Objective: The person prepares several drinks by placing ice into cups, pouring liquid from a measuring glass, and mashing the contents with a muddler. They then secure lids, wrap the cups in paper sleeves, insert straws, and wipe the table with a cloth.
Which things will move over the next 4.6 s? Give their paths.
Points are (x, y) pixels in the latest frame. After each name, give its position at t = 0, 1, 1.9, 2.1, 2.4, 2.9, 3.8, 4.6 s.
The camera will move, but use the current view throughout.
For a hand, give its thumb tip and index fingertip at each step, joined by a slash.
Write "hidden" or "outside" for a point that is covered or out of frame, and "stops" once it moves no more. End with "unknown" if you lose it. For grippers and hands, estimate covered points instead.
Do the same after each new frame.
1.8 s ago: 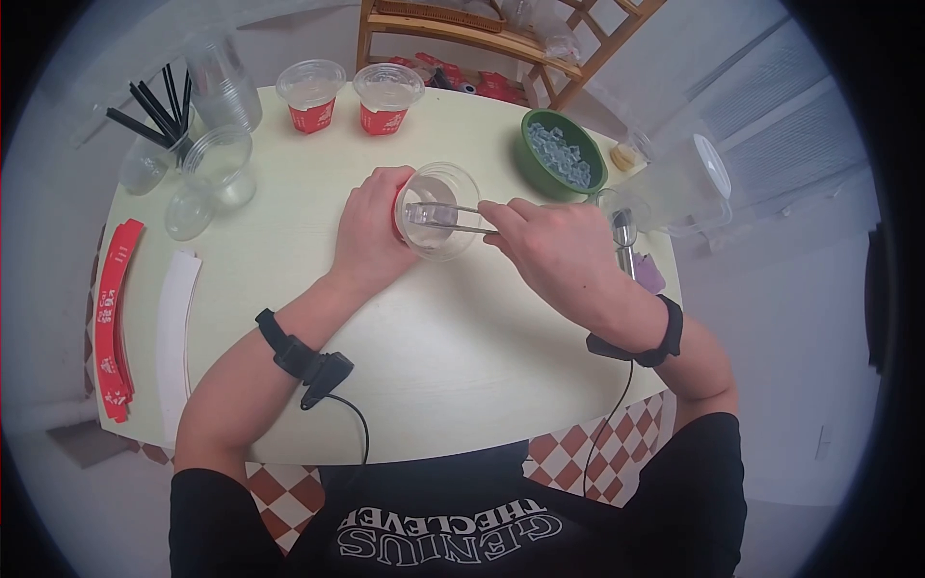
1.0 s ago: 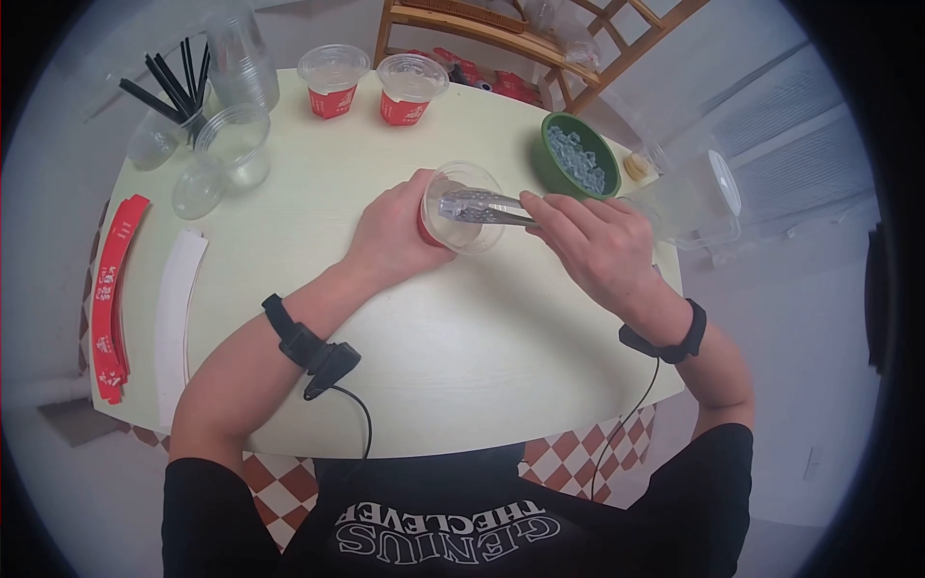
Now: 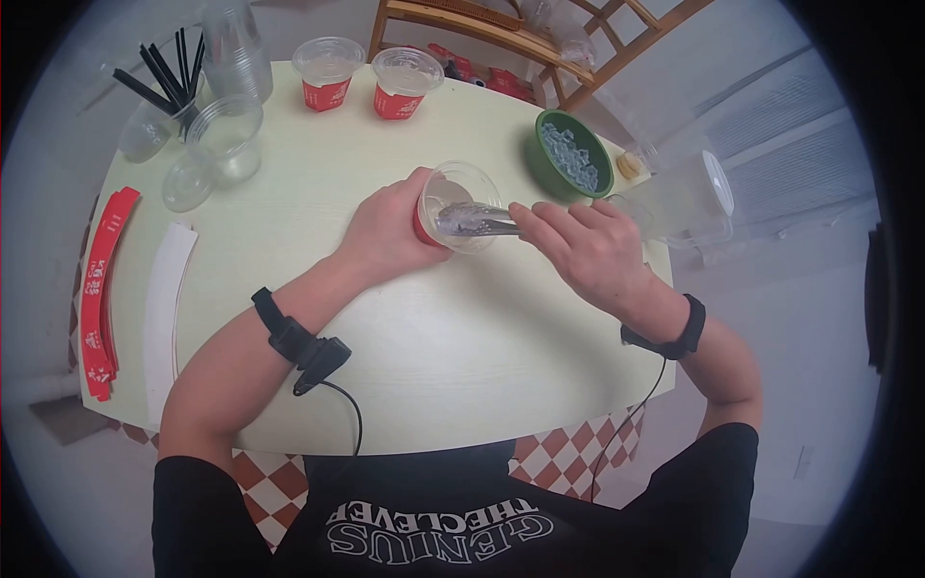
metal ice tongs: (500, 221) (536, 187) (591, 165) (588, 164) (595, 173) stops
clear plastic cup: (455, 208) (453, 202) (446, 198) (444, 197) (446, 201) (486, 181) (625, 202) (661, 222)
red paper cup sleeve: (419, 225) (420, 221) (421, 224) (417, 221) (418, 223) (483, 208) (615, 189) (668, 208)
clear ice cube: (449, 221) (487, 179) hidden hidden hidden hidden hidden hidden
left hand: (455, 250)/(445, 187) (451, 245)/(440, 183) (458, 245)/(436, 178) (455, 241)/(433, 173) (455, 241)/(440, 173) (500, 226)/(506, 147) (596, 210)/(657, 179) (638, 202)/(700, 222)
right hand: (543, 233)/(525, 212) (567, 211)/(562, 184) (603, 183)/(606, 165) (613, 185)/(614, 168) (663, 209)/(655, 189) (590, 241)/(634, 204) (600, 268)/(647, 225) (600, 271)/(646, 228)

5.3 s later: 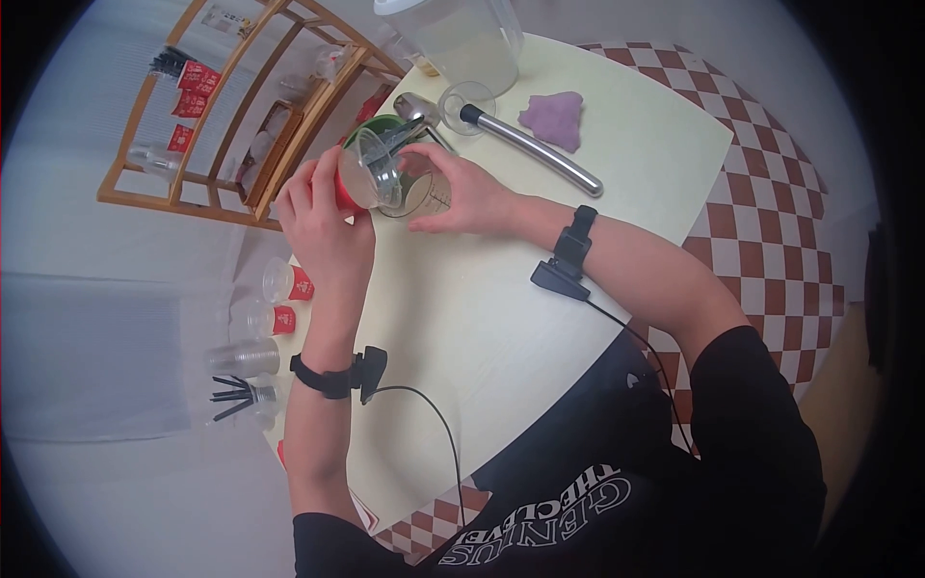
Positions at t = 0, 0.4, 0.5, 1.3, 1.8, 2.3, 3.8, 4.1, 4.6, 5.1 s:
clear plastic cup: (367, 173) (335, 220) (347, 249) (266, 332) (272, 381) stops
red paper cup sleeve: (344, 192) (341, 254) (356, 281) (352, 308) (348, 311) (345, 314) (375, 309) (349, 296) (352, 281) (366, 291)
left hand: (354, 204)/(340, 151) (369, 245)/(327, 215) (378, 276)/(334, 244) (368, 307)/(335, 288) (347, 304)/(327, 288) (349, 313)/(324, 293) (396, 322)/(365, 299) (327, 310)/(308, 304) (305, 320)/(315, 307) (377, 316)/(340, 272)
right hand: (412, 231)/(402, 152) (407, 225)/(396, 135) (404, 251)/(373, 169) (257, 365)/(215, 307) (273, 396)/(239, 362) (340, 295)/(346, 289) (359, 289)/(376, 289) (358, 264)/(357, 252) (382, 221)/(379, 241) (387, 246)/(382, 271)

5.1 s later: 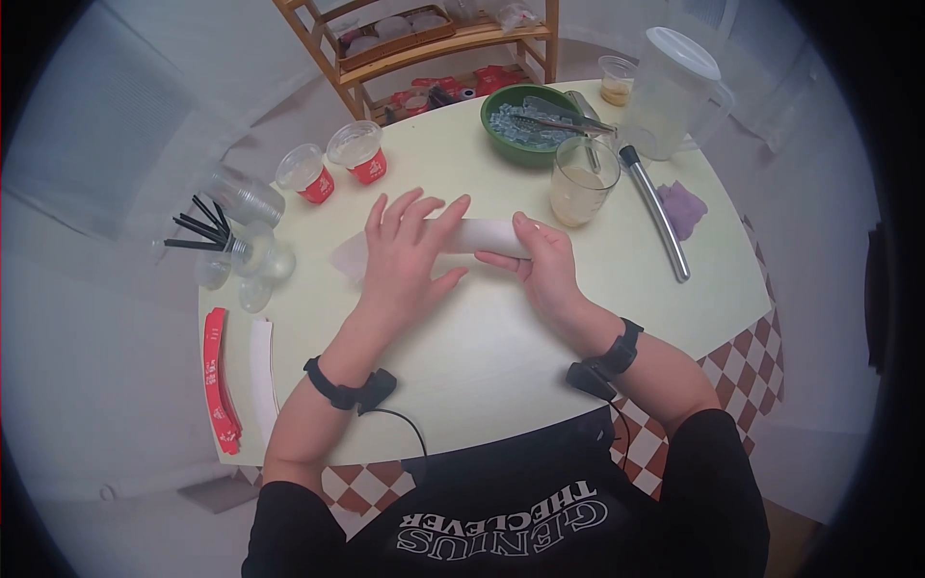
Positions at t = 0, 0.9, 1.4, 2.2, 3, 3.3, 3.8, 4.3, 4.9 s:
red paper cup sleeve: (465, 236) (259, 357) (258, 370) (263, 382) hidden hidden hidden (264, 380) (264, 380)
clear plastic cup: (360, 152) (360, 152) (360, 152) (360, 152) (360, 152) (363, 152) (381, 172) (465, 232) (475, 254)
red paper cup sleeve: (369, 168) (369, 168) (369, 168) (369, 168) (369, 168) (371, 166) (391, 191) hidden hidden
clear plastic lid: (354, 142) (354, 142) (354, 142) (354, 142) (354, 142) (355, 143) (373, 154) (454, 219) (435, 236)
left hand: (451, 266)/(463, 199) (273, 364)/(254, 353) (271, 379)/(243, 360) (275, 339)/(254, 309) (321, 279)/(303, 259) (377, 168)/(360, 127) (401, 172)/(395, 132) (479, 246)/(470, 198) (456, 252)/(426, 197)
right hand: (522, 211)/(492, 228) (472, 260)/(454, 270) (469, 266)/(455, 271) (468, 271)/(454, 273) (465, 282)/(452, 282) (465, 285)/(461, 290) (474, 274)/(470, 268) (468, 282)/(477, 223) (460, 291)/(471, 231)

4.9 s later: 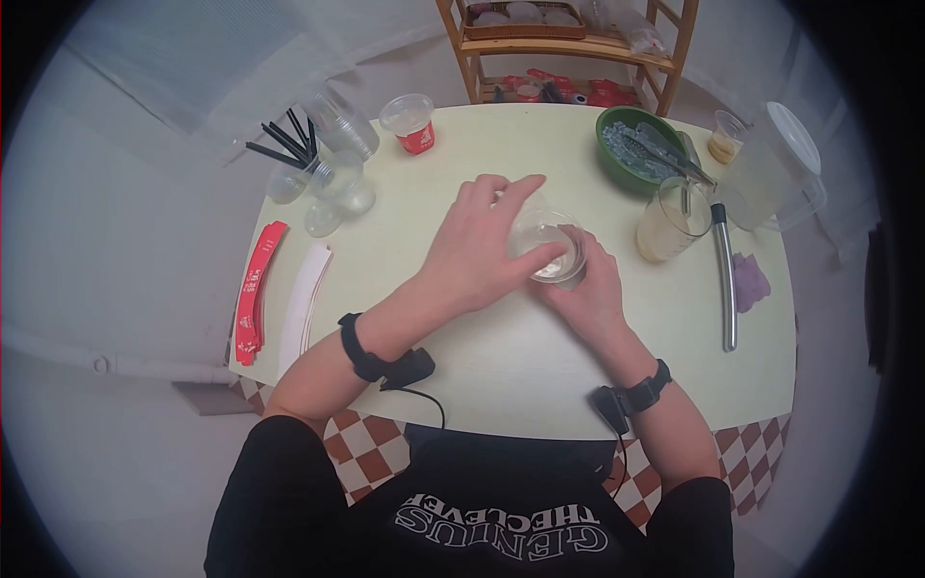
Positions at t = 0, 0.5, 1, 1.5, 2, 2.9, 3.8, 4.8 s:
metal ice tongs: (673, 159) (673, 159) (673, 159) (673, 159) (673, 159) (662, 148) (561, 232) (539, 234)
clear plastic cup: (554, 253) (548, 250) (548, 250) (546, 251) (539, 250) (540, 246) (543, 243) (536, 240)
clear plastic lid: (532, 221) (315, 222) (327, 206) (324, 217) stops
left hand: (548, 243)/(536, 182) (324, 236)/(303, 205) (350, 216)/(327, 185) (334, 235)/(304, 209) (539, 285)/(527, 220) (538, 268)/(526, 202) stops
right hand: (532, 282)/(561, 229) (533, 280)/(561, 228) (535, 280)/(562, 229) (530, 288)/(575, 214) (580, 263)/(618, 210) (677, 166)/(686, 161) (592, 260)/(573, 215) (580, 258)/(564, 223)

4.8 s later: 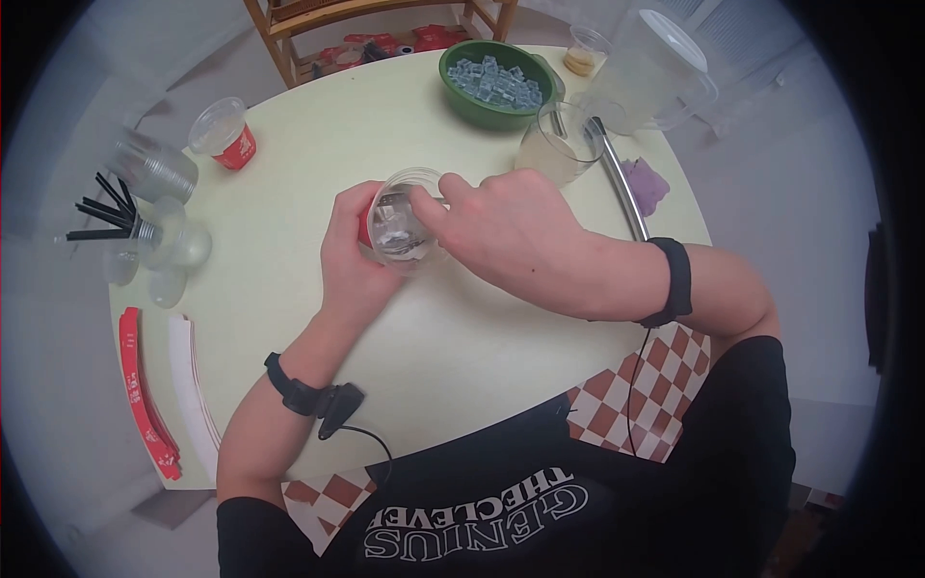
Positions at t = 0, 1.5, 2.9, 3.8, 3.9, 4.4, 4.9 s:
metal ice tongs: (412, 217) (428, 216) (412, 233) (412, 232) (413, 232) (434, 234) (450, 218)
red paper cup sleeve: (367, 230) hidden hidden (375, 246) (376, 246) (377, 244) (383, 250)
right hand: (470, 228)/(439, 195) (491, 214)/(460, 192) (460, 256)/(469, 235) (470, 248)/(466, 247) (471, 251)/(468, 248) (477, 236)/(475, 227) (478, 219)/(474, 220)

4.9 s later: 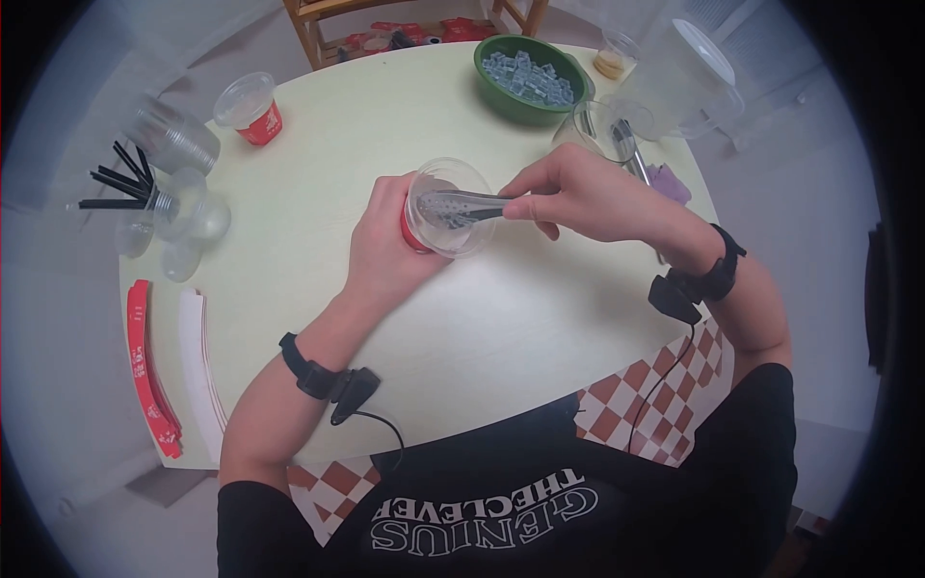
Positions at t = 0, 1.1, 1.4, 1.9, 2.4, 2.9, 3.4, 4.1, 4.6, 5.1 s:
metal ice tongs: (484, 207) (521, 198) (524, 194) (571, 54) (555, 69) (572, 80) stops
clear plastic cup: (447, 211) (444, 202) (445, 203) (445, 201) (442, 200) (434, 198) (434, 182) (576, 97) (590, 97) (602, 100)
red paper cup sleeve: (412, 234) (416, 235) (418, 237) (420, 236) (418, 234) (414, 234) (424, 224) (547, 111) (561, 101) (577, 98)
clear ice cube: (432, 207) (454, 185) (454, 181) hidden hidden hidden hidden hidden hidden hidden
left hand: (461, 242)/(429, 178) (459, 246)/(423, 180) (461, 248)/(426, 183) (462, 250)/(426, 182) (467, 248)/(422, 181) (461, 237)/(411, 176) (466, 222)/(422, 160) (582, 139)/(570, 67) (569, 128)/(596, 59) (564, 122)/(622, 68)
right hand: (513, 209)/(507, 211) (535, 204)/(522, 204) (541, 202)/(529, 206) (578, 56)/(582, 66) (572, 74)/(571, 60) (651, 80)/(634, 68) (575, 168)/(602, 104) (589, 169)/(615, 108) (591, 172)/(617, 108) unknown

